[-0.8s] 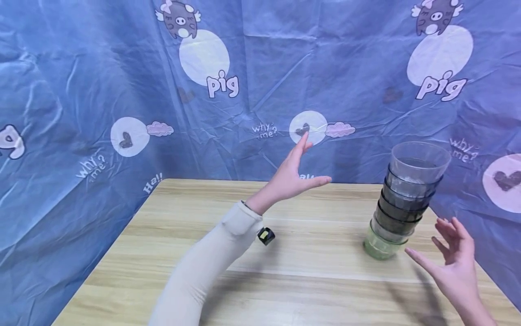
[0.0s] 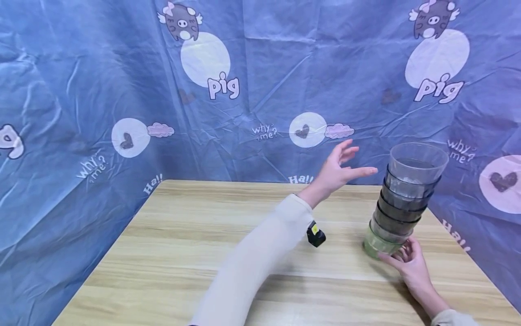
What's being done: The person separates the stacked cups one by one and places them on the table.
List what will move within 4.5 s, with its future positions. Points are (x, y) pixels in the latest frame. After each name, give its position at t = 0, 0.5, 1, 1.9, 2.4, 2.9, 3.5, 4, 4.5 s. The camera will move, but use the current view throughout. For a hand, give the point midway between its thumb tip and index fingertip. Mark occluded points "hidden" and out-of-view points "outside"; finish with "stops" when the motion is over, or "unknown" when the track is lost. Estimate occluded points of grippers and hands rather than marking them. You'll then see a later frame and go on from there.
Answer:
clear plastic cup: (415, 169) (415, 169) (413, 169) (408, 163) (401, 149) (370, 139) (312, 144) (271, 149) (235, 157)
left hand: (370, 152) (399, 154) (416, 152) (406, 143) (393, 131) (363, 122) (306, 129) (266, 136) (231, 147)
right hand: (398, 246) (393, 243) (393, 244) (386, 243) stops

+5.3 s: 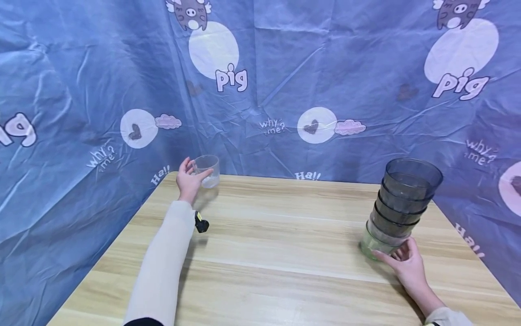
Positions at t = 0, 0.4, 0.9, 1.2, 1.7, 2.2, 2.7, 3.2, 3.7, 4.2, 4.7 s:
clear plastic cup: (208, 171) (204, 185) (204, 189) stops
left hand: (203, 164) (198, 176) (200, 182) (201, 184) (199, 183) (193, 168) (222, 150) (258, 140) (301, 139) (341, 147) (379, 161)

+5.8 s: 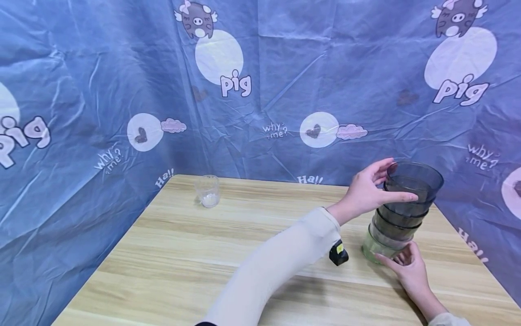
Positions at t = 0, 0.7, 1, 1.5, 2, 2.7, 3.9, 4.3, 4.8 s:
dark gray translucent cup: (411, 186) (413, 185) (415, 179) (410, 167) (382, 153) (336, 156) (264, 177) (250, 184) (244, 190)
left hand: (412, 177) (417, 176) (418, 171) (408, 158) (378, 145) (335, 149) (264, 171) (249, 178) (244, 184)

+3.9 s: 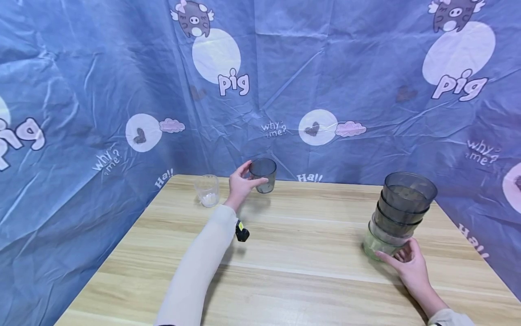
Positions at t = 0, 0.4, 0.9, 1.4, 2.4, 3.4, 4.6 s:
dark gray translucent cup: (263, 176) (249, 183) (243, 188) stops
left hand: (263, 170) (248, 177) (243, 183) (242, 185) (243, 177) (284, 159) (370, 172)

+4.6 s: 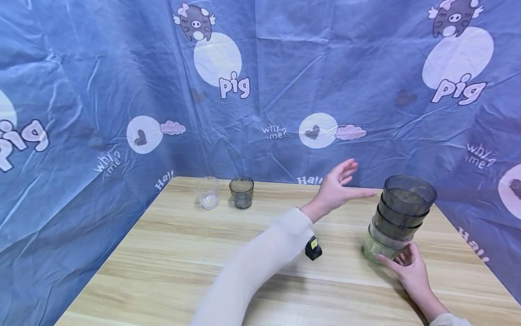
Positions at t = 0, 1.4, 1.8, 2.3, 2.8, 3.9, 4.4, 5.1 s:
dark gray translucent cup: (407, 197) (408, 198) (408, 193) (404, 180) (374, 167) (302, 173) (284, 185) (279, 195)
left hand: (370, 175) (412, 192) (411, 186) (404, 170) (374, 157) (303, 166) (286, 179) (282, 190)

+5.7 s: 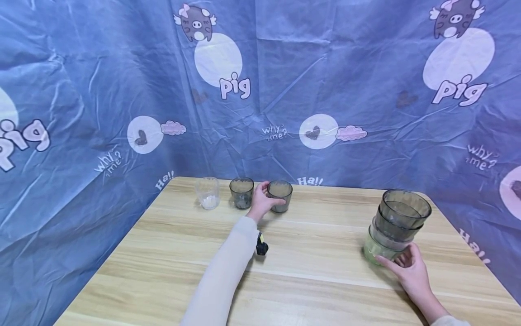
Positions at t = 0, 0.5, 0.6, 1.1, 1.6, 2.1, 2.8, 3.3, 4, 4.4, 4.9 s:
left hand: (281, 192) (285, 178) (286, 177) (308, 172) (352, 177) (396, 197) (408, 208) (407, 206) (405, 204) (405, 203) (410, 208)

